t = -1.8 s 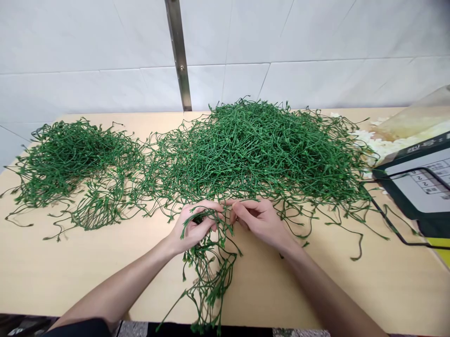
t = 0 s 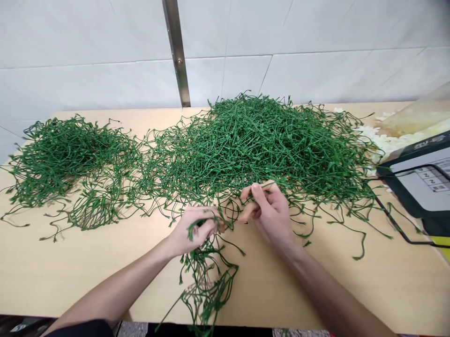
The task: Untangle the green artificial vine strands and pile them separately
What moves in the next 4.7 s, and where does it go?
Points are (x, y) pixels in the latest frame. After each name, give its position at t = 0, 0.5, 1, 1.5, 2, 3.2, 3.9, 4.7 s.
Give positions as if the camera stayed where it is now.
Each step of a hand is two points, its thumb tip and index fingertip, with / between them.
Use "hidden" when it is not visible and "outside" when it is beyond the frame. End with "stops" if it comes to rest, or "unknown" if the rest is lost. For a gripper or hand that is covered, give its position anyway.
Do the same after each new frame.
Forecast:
left hand: (223, 217)/(225, 231) (225, 212)/(218, 226) (223, 213)/(219, 228) (226, 221)/(219, 220) (227, 220)/(220, 217) (229, 231)/(220, 215) (223, 215)/(218, 218) (225, 230)/(230, 230)
right hand: (250, 187)/(251, 196) (243, 198)/(239, 196) (226, 218)/(227, 211) (226, 225)/(232, 225) (226, 226)/(236, 224) (228, 216)/(230, 212) (226, 214)/(230, 218) (228, 206)/(234, 214)

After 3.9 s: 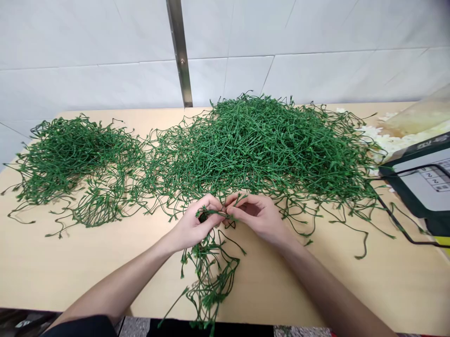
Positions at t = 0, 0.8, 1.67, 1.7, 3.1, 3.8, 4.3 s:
left hand: (225, 213)/(219, 216) (227, 228)/(231, 228) (222, 227)/(228, 242) (223, 229)/(228, 243) (226, 215)/(220, 206) (224, 214)/(217, 209) (227, 217)/(220, 216)
right hand: (227, 212)/(232, 215) (230, 204)/(236, 212) (229, 203)/(233, 210) (229, 202)/(234, 209) (278, 169)/(242, 180) (230, 219)/(229, 207) (230, 219)/(229, 206)

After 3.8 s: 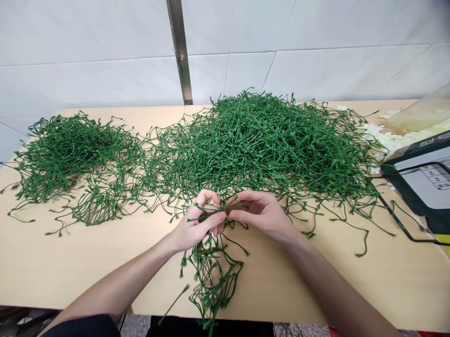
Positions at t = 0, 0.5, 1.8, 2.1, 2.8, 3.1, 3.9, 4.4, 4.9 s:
left hand: (224, 212)/(217, 207) (227, 215)/(221, 214) (229, 217)/(226, 218) (231, 220)/(220, 218) (226, 209)/(219, 216) (232, 221)/(224, 230) (228, 217)/(228, 233) (229, 220)/(233, 237) (234, 218)/(226, 218)
right hand: (230, 217)/(230, 205) (231, 217)/(230, 204) (232, 220)/(234, 209) (231, 213)/(234, 207) (232, 201)/(238, 206) (231, 212)/(242, 218) (231, 203)/(238, 209) (254, 183)/(253, 199) (230, 208)/(231, 205)

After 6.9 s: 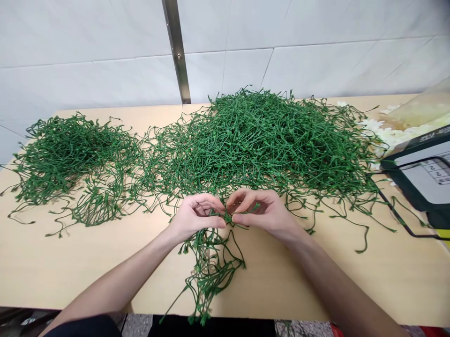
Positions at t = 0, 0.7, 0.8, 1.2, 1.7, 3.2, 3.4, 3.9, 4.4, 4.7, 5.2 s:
tangled bunch of green vine strands: (209, 257) (209, 258) (209, 259) (210, 258) (208, 262) (208, 263) (208, 263) (209, 262) (208, 264) stops
left hand: (229, 225)/(220, 211) (232, 230)/(219, 213) (230, 228)/(218, 206) (227, 214)/(220, 217) (232, 224)/(225, 215) (231, 221)/(236, 224) (231, 221)/(238, 222) (224, 214)/(232, 212) (234, 226)/(219, 218) (226, 216)/(221, 226) (225, 216)/(232, 220)
right hand: (232, 223)/(240, 218) (229, 223)/(237, 217) (229, 223)/(239, 215) (229, 218)/(230, 210) (229, 215)/(231, 211) (226, 205)/(229, 210) (225, 203)/(228, 210) (231, 200)/(233, 201) (227, 209)/(229, 211) (226, 211)/(227, 215) (229, 204)/(237, 210)

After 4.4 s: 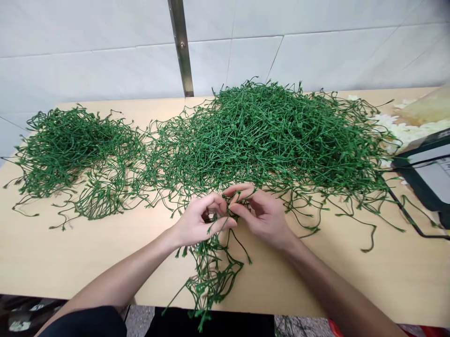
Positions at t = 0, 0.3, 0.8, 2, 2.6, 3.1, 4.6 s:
tangled bunch of green vine strands: (211, 259) (211, 260) (212, 263) (215, 267) (215, 267) (213, 268) (205, 270)
left hand: (238, 223)/(222, 214) (229, 212)/(224, 222) (228, 212)/(236, 216) (225, 218)/(231, 216) (226, 219)/(234, 215) (236, 226)/(230, 240) (234, 222)/(229, 239)
right hand: (231, 205)/(232, 207) (229, 207)/(231, 211) (232, 200)/(241, 206) (236, 199)/(239, 205) (234, 208)/(241, 213) (231, 215)/(234, 216) (227, 215)/(229, 219)

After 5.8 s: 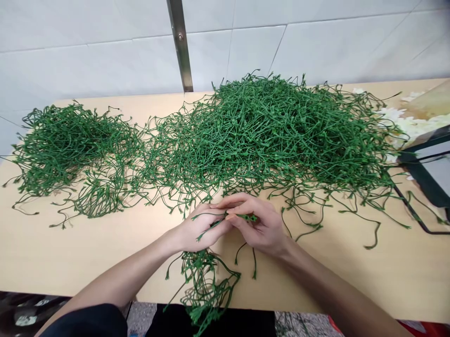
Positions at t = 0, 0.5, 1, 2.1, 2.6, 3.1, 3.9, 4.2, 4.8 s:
tangled bunch of green vine strands: (205, 268) (206, 268) (207, 268) (210, 268) (211, 269) (211, 267) (214, 264) stops
left hand: (234, 221)/(234, 232) (227, 221)/(244, 220) (232, 220)/(236, 230) (229, 220)/(238, 233) (233, 207)/(238, 218) (232, 204)/(233, 202) (226, 197)/(219, 197) (225, 194)/(218, 194) (222, 189)/(212, 189)
right hand: (229, 216)/(230, 220) (227, 212)/(230, 219) (228, 213)/(230, 222) (236, 209)/(235, 215) (246, 184)/(252, 191) (248, 181)/(249, 187) (234, 191)/(238, 196) (257, 175)/(245, 182) (250, 178)/(244, 181)

